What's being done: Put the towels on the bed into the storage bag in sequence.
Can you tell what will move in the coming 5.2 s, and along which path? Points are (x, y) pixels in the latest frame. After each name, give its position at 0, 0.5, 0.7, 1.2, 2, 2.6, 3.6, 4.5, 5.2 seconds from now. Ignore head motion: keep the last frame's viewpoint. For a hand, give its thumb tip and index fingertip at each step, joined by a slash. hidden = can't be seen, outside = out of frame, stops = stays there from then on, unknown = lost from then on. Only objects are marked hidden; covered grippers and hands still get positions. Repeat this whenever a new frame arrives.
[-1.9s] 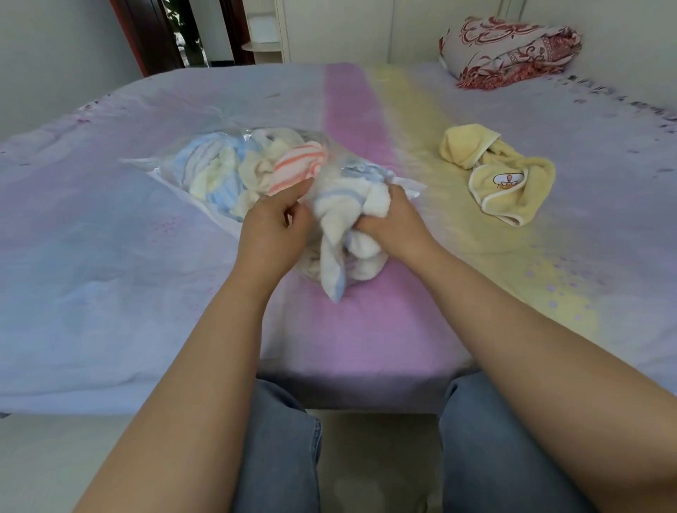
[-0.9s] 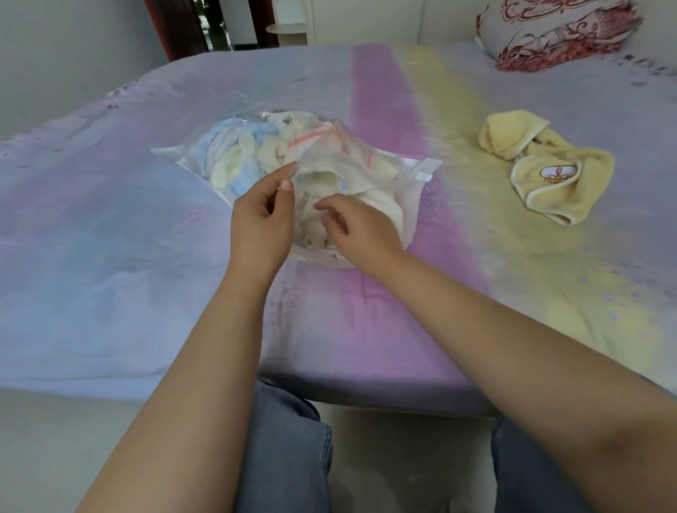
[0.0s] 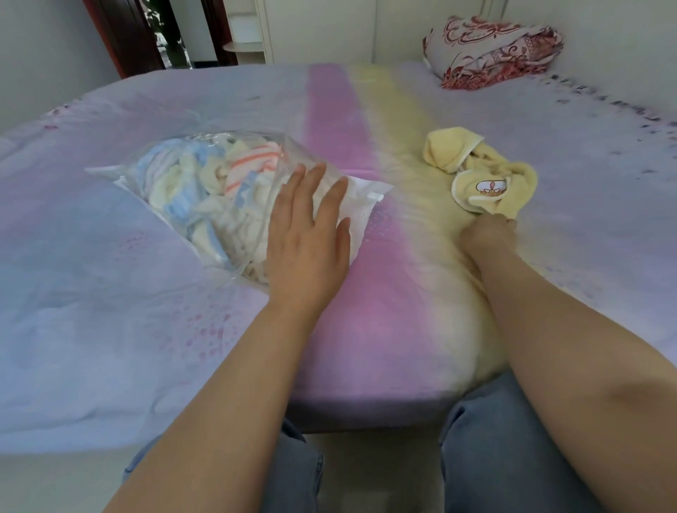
clear plastic zip storage bag: (241, 201) (244, 205) (244, 205) (244, 205) (244, 205) (209, 224) (195, 227) (177, 207) (170, 218)
yellow towel with white trim: (484, 176) (410, 250) (386, 255) (364, 283) (385, 299) (243, 272) (151, 240) (162, 185) outside
left hand: (336, 218)/(335, 181) (402, 300)/(407, 258) (375, 248)/(380, 238) (363, 285)/(355, 244) (294, 298)/(313, 323) (208, 324)/(236, 336) (222, 310)/(252, 332) (184, 319)/(219, 335) (209, 301)/(210, 285)
right hand: (472, 231)/(481, 225) (424, 232)/(417, 204) (450, 200)/(441, 183) (390, 260)/(389, 259) (378, 267)/(381, 261) (250, 237)/(282, 198) (213, 279)/(166, 222) (204, 236)/(204, 225) (173, 206)/(154, 143)

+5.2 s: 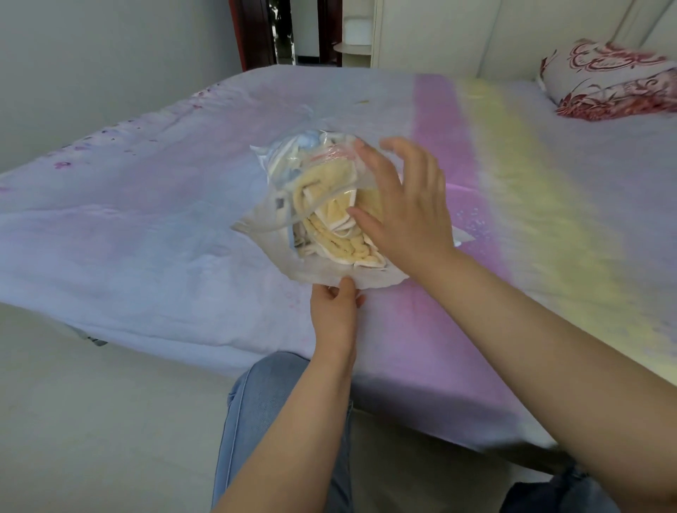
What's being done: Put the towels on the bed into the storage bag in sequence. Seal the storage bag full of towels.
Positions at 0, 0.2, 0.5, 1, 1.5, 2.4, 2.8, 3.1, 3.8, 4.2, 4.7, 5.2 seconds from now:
clear plastic zip storage bag: (330, 206) (331, 204) (332, 206) (328, 212) (328, 221) (331, 221) (331, 222) (339, 224) (346, 220) (349, 222) (354, 220) (359, 220)
left hand: (348, 279)/(350, 266) (341, 266)/(344, 271) (332, 270)/(327, 268) (306, 269)/(311, 282) (410, 295)/(405, 340) (361, 295)/(357, 315) (332, 290)/(329, 313) (352, 292)/(360, 316) (313, 289)/(316, 310) (322, 286)/(337, 318) (319, 290)/(341, 314) (282, 282)/(304, 304)
right hand: (358, 201)/(361, 153) (359, 219)/(348, 217) (339, 269)/(326, 257) (412, 271)/(423, 280) (404, 291)/(407, 312) (431, 300)/(435, 313) (444, 290)/(452, 305) (360, 286)/(353, 318) (380, 283)/(371, 288) (337, 281)/(329, 307) (351, 276)/(336, 301) (371, 276)/(352, 274)

